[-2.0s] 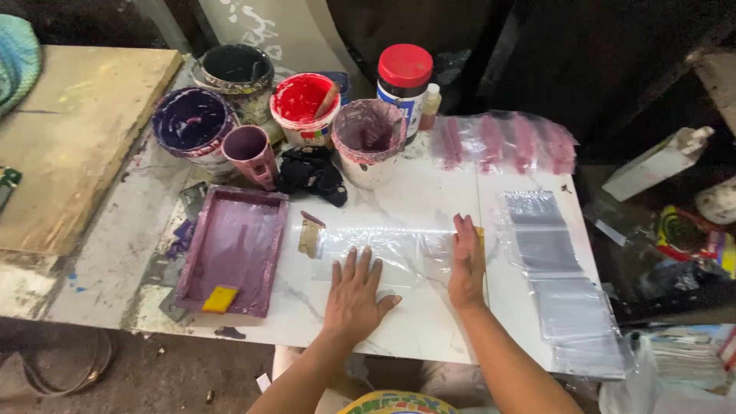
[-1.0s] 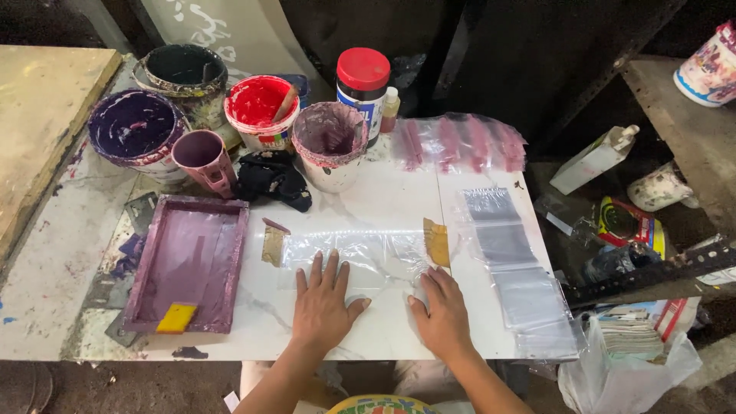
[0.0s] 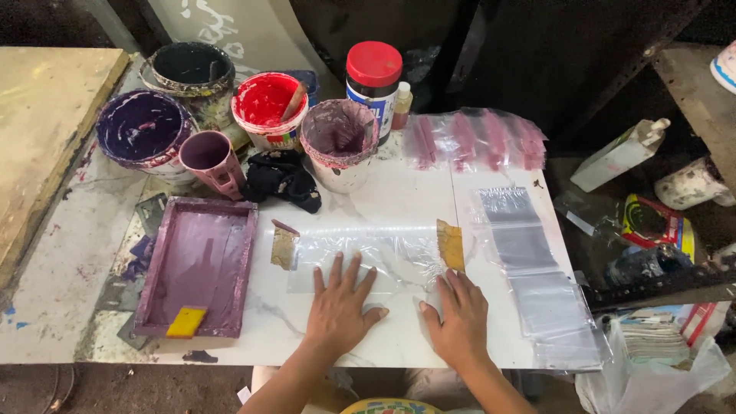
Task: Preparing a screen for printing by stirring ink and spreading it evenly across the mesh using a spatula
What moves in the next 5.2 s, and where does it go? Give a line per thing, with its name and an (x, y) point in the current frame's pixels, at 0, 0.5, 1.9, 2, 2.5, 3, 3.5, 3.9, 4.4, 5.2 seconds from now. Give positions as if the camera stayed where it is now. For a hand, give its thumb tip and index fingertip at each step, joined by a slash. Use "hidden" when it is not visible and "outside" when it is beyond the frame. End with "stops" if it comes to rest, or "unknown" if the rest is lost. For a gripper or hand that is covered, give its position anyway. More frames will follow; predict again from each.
left hand: (388, 307)/(373, 269) (426, 299)/(415, 259) (375, 278)/(362, 252) (375, 279)/(362, 252) (369, 274)/(357, 248) (376, 280)/(366, 254) (429, 290)/(417, 256) (381, 286)/(365, 258) (359, 293)/(342, 264) (346, 290)/(332, 263)
right hand: (425, 304)/(438, 279) (438, 296)/(444, 274) (436, 266)/(441, 245) (435, 265)/(440, 245) (437, 257)/(440, 241) (456, 256)/(458, 242) (455, 255)/(455, 242) (433, 257)/(438, 248) (431, 259)/(439, 246) (440, 258)/(446, 239)

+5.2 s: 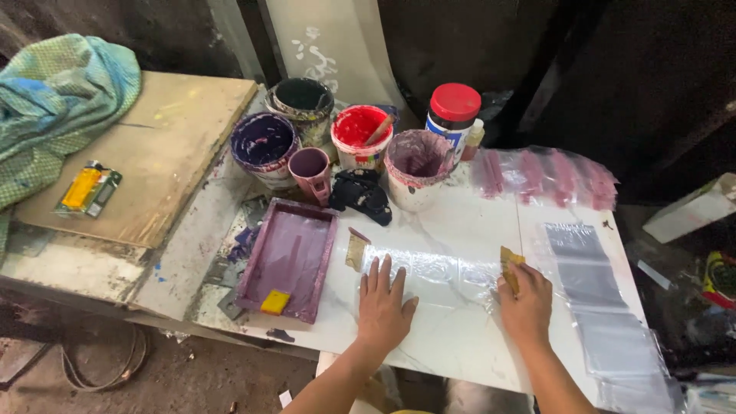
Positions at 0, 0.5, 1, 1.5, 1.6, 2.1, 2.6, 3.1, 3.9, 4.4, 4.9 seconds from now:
purple-stained screen printing frame: (287, 260) (287, 260) (287, 260) (289, 259) (291, 259) (295, 259) (330, 279) (460, 290) (498, 302) (505, 307) (499, 301)
small yellow squeegee: (275, 301) (275, 301) (275, 301) (275, 301) (277, 300) (281, 301) (322, 332) (459, 338) (501, 350) (508, 355) (502, 348)
left hand: (413, 296)/(402, 270) (402, 289)/(394, 263) (245, 254)/(233, 247) (240, 261)/(246, 257) (240, 262)/(247, 257) (244, 267)/(253, 258) (282, 296)/(287, 280) (422, 300)/(422, 285) (455, 313)/(456, 295) (462, 317)/(463, 298) (455, 317)/(456, 295)
right hand: (504, 281)/(510, 265) (502, 284)/(510, 266) (463, 296)/(461, 284) (330, 303)/(330, 281) (326, 294)/(325, 275) (327, 293)/(322, 276) (376, 317)/(366, 295) (514, 330)/(505, 310) (565, 337)/(549, 325) (579, 338)/(556, 332) (566, 334)/(547, 322)

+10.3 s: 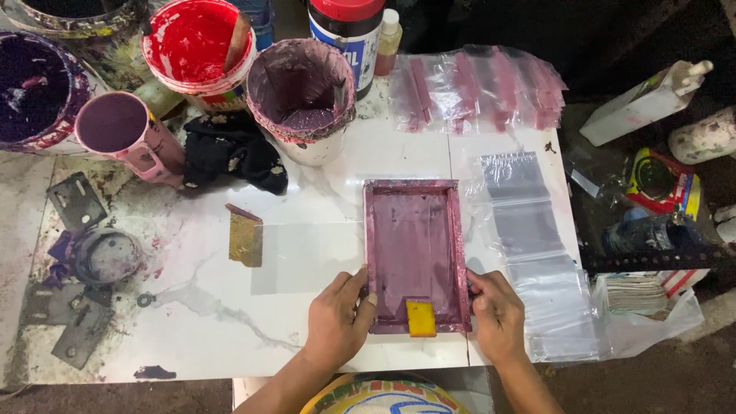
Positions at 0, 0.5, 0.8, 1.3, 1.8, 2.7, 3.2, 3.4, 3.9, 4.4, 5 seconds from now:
left hand: (369, 296)/(365, 268) (368, 294)/(365, 267) (368, 294)/(365, 266) (369, 294)/(364, 266) (369, 294)/(364, 266) (368, 293)/(363, 266) (367, 294)/(364, 266) (368, 292)/(361, 261) (372, 290)/(370, 262) (385, 288)/(377, 268) (379, 278)/(373, 262)
right hand: (482, 299)/(467, 271) (480, 301)/(467, 272) (481, 302)/(466, 271) (478, 301)/(466, 269) (477, 300)/(464, 269) (475, 297)/(464, 269) (463, 287)/(461, 268) (462, 287)/(460, 269) (464, 289)/(461, 263) (455, 287)/(459, 263) (443, 272)/(456, 277)

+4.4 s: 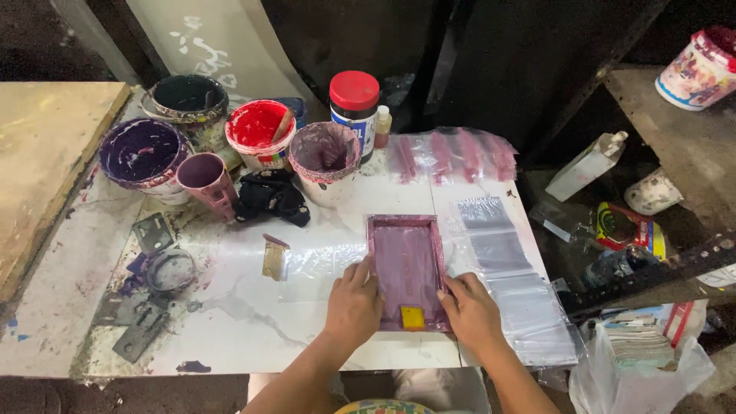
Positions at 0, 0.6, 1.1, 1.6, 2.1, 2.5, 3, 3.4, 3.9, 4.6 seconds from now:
white bucket of mauve ink: (324, 162) (324, 162) (324, 162) (324, 162) (324, 162) (328, 160) (344, 169) (332, 207) (309, 306) (309, 326)
ink-covered metal spatula: hidden hidden hidden hidden hidden hidden (379, 184) (370, 229) (346, 332) (344, 366)
left hand: (385, 291)/(378, 277) (380, 287)/(375, 277) (381, 285)/(381, 264) (367, 272)/(356, 242) (301, 193)/(292, 172) (295, 182)/(296, 169) (289, 179)/(294, 172) (251, 218)/(272, 204) (260, 301)/(279, 282) (250, 317)/(294, 293)
right hand: (442, 292)/(445, 277) (432, 284)/(444, 289) (435, 284)/(438, 269) (436, 274)/(442, 253) (355, 197)/(367, 183) (352, 191)/(353, 178) (366, 210)/(363, 196) (356, 248)/(349, 234) (348, 349)/(345, 296) (330, 347)/(333, 306)

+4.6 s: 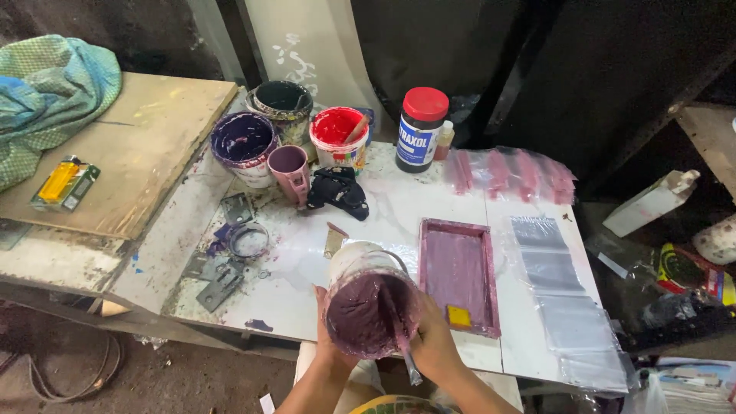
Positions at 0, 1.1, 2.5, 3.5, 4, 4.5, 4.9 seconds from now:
white bucket of mauve ink: (371, 300) (369, 285) (385, 271) (397, 271) (404, 269) stops
ink-covered metal spatula: (401, 338) (393, 336) (418, 307) (435, 289) (423, 299) (419, 301) (426, 301)
left hand: (323, 283)/(357, 273) (318, 277)/(370, 269) (331, 259)/(375, 253) (348, 249)/(376, 249) (356, 247)/(386, 246) (352, 248)/(382, 243) (356, 250)/(386, 248)
right hand: (388, 321)/(393, 287) (435, 359)/(423, 350) (411, 318)/(416, 307) (438, 304)/(441, 292) (437, 313)/(429, 304) (438, 318)/(432, 307) (439, 316)/(433, 309)

